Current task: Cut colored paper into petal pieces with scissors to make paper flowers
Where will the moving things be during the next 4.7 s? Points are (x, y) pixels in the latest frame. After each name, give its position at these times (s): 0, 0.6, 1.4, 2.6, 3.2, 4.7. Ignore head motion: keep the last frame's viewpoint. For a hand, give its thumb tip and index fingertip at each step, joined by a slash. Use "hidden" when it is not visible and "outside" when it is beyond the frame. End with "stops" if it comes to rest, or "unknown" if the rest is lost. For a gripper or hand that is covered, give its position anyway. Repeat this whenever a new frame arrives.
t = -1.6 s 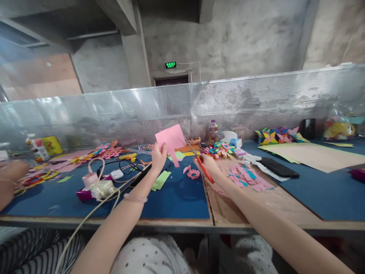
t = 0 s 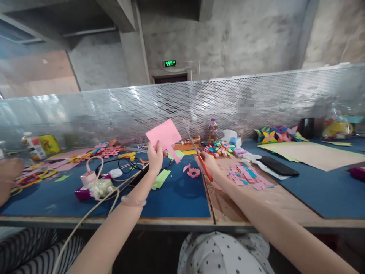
pink paper sheet: (164, 135) (175, 128) (180, 129) (185, 131) stops
red-handled scissors: (200, 158) (202, 158) (209, 155) stops
left hand: (161, 141)/(160, 141) (171, 133)/(172, 134) (176, 135)/(176, 135) (182, 137)/(182, 135) stops
right hand: (196, 156)/(197, 160) (199, 155)/(201, 159) (206, 155)/(206, 158) stops

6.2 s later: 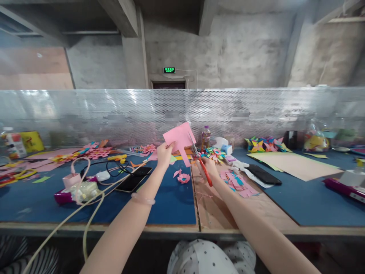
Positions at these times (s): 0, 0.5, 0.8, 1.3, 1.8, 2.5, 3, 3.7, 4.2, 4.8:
pink paper sheet: (179, 137) (179, 137) (179, 137) (179, 138) (183, 140) (184, 140) (183, 141) (187, 143) (182, 143) (170, 134)
left hand: (175, 143)/(175, 141) (175, 143)/(175, 140) (176, 143)/(175, 141) (175, 143)/(174, 141) (178, 145)/(178, 143) (181, 145)/(180, 143) (181, 145)/(180, 143) (184, 147)/(183, 145) (180, 146)/(180, 143) (168, 139)/(169, 139)
right hand: (198, 161)/(199, 167) (198, 161)/(200, 167) (198, 162)/(200, 167) (193, 163)/(196, 165) (195, 160)/(197, 162) (198, 160)/(201, 165) (195, 161)/(199, 163) (199, 159)/(201, 163) (198, 160)/(199, 165) (189, 161)/(194, 164)

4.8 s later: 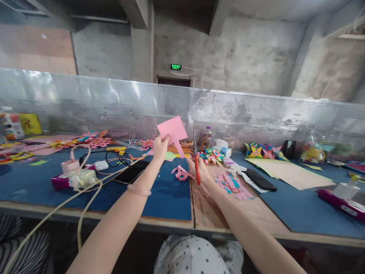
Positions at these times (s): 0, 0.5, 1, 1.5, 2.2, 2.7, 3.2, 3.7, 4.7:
pink paper sheet: (173, 130) (169, 128) (177, 131) (177, 131) (178, 132) (178, 132) (178, 131) (178, 132) (183, 134)
left hand: (171, 135)/(171, 135) (169, 133)/(169, 134) (175, 136)/(175, 135) (175, 136)/(176, 136) (175, 136)/(176, 136) (176, 136)/(177, 137) (176, 136)/(177, 136) (176, 136)/(176, 136) (180, 139)/(180, 136)

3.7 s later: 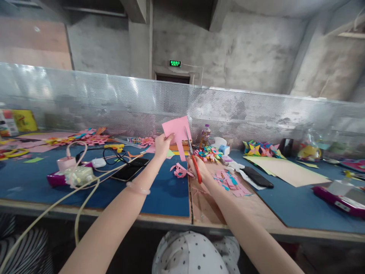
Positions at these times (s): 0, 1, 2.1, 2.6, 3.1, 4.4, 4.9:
pink paper sheet: (177, 129) (181, 132) (185, 136) (186, 136) (186, 136) (167, 127) (172, 128)
left hand: (174, 134)/(175, 134) (178, 136)/(178, 134) (183, 140)/(183, 138) (184, 140)/(184, 139) (184, 140)/(184, 139) (168, 132)/(168, 129) (173, 133)/(173, 130)
right hand: (188, 161)/(190, 163) (193, 159)/(195, 164) (193, 158)/(195, 161) (195, 157)/(198, 162) (195, 157)/(197, 163) (187, 160)/(189, 163) (187, 161)/(190, 165)

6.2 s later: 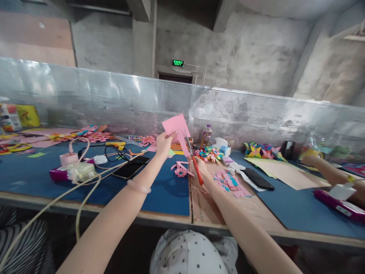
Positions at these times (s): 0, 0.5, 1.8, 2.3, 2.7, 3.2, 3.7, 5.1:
pink paper sheet: (176, 127) (176, 128) (172, 139) (174, 138) (175, 139) (175, 139) (177, 139) (178, 141)
left hand: (176, 132)/(176, 130) (177, 133)/(176, 131) (175, 143)/(173, 143) (175, 143)/(174, 143) (176, 144)/(175, 143) stops

